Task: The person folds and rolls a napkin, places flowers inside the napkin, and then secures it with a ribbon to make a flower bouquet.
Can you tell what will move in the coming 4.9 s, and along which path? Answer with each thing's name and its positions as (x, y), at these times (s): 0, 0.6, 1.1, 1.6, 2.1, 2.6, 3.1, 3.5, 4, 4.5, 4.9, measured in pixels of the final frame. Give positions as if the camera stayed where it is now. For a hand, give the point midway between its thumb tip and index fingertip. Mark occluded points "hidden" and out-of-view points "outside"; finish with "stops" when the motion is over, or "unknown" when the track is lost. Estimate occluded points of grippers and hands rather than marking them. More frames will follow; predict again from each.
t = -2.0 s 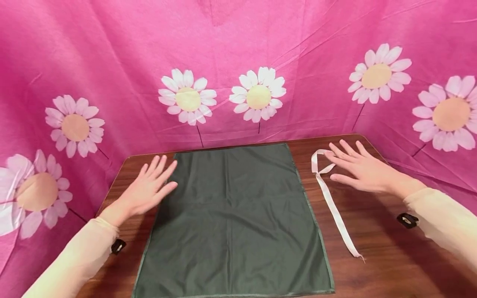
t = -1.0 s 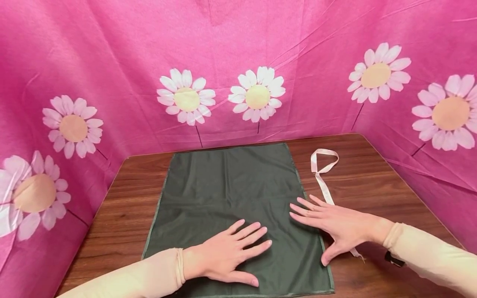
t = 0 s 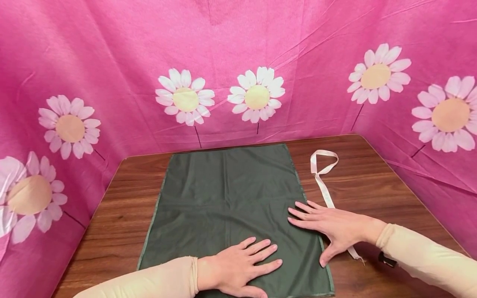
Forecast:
dark green satin napkin: (229, 209) (229, 209) (228, 211) (228, 211) (228, 209) (227, 207) (225, 200) stops
left hand: (278, 284) (279, 282) (278, 282) (275, 279) (271, 265) (261, 243) (250, 228) (252, 233) (249, 228) (236, 220) (233, 218)
right hand: (312, 246) (311, 245) (308, 241) (309, 237) (309, 228) (306, 219) (297, 201) (289, 189) (285, 182) (282, 177) (280, 176)

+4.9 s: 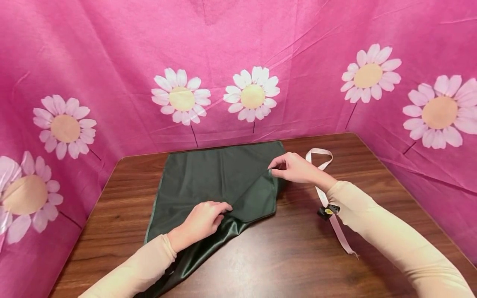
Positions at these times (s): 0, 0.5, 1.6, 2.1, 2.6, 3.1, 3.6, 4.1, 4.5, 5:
dark green satin napkin: (221, 196) (220, 197) (219, 197) (219, 197) (215, 194) (222, 211) (215, 204) (213, 202) stops
left hand: (230, 216) (231, 224) (259, 227) (259, 223) (258, 213) (243, 192) (228, 172) (221, 164) (220, 164) (216, 159)

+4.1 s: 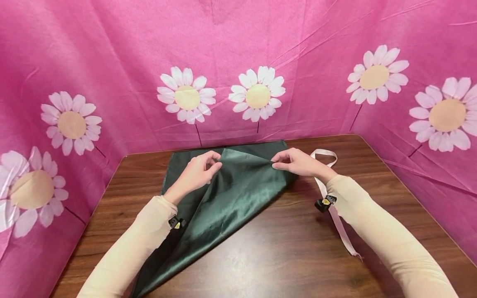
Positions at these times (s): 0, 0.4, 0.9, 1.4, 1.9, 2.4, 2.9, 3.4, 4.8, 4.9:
dark green satin napkin: (217, 201) (217, 200) (216, 199) (215, 200) (216, 199) (213, 198) (212, 198) (219, 200) (229, 201) (228, 201)
left hand: (226, 163) (225, 163) (220, 158) (229, 167) (230, 162) (217, 158) (209, 173) (216, 177) (216, 171) (214, 170)
right hand: (277, 167) (274, 168) (273, 167) (271, 168) (273, 166) (277, 165) (285, 170) (292, 173) (299, 169) (298, 166)

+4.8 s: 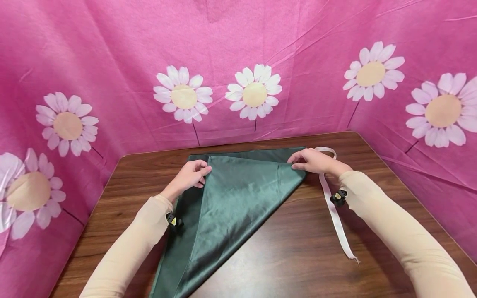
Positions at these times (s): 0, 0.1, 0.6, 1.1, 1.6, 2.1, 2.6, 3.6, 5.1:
dark green satin napkin: (227, 200) (226, 200) (224, 198) (220, 198) (219, 197) (218, 196) stops
left hand: (214, 171) (211, 169) (201, 161) (192, 167) (192, 167) (191, 165) (193, 162) (190, 160) (193, 152)
right hand: (296, 167) (295, 164) (292, 155) (291, 155) (295, 151) (300, 149) (299, 149) (305, 145) (305, 140)

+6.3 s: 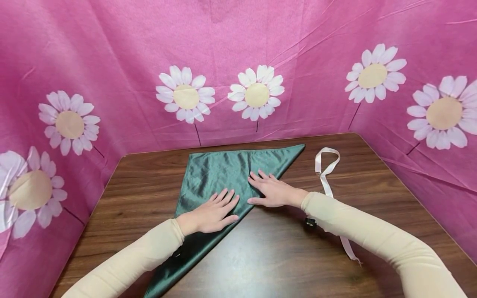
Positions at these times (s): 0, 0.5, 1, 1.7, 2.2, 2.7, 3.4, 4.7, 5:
dark green satin napkin: (217, 190) (217, 190) (217, 190) (222, 186) (226, 180) (226, 182) (226, 184) stops
right hand: (253, 191) (252, 193) (253, 192) (258, 185) (261, 179) unknown

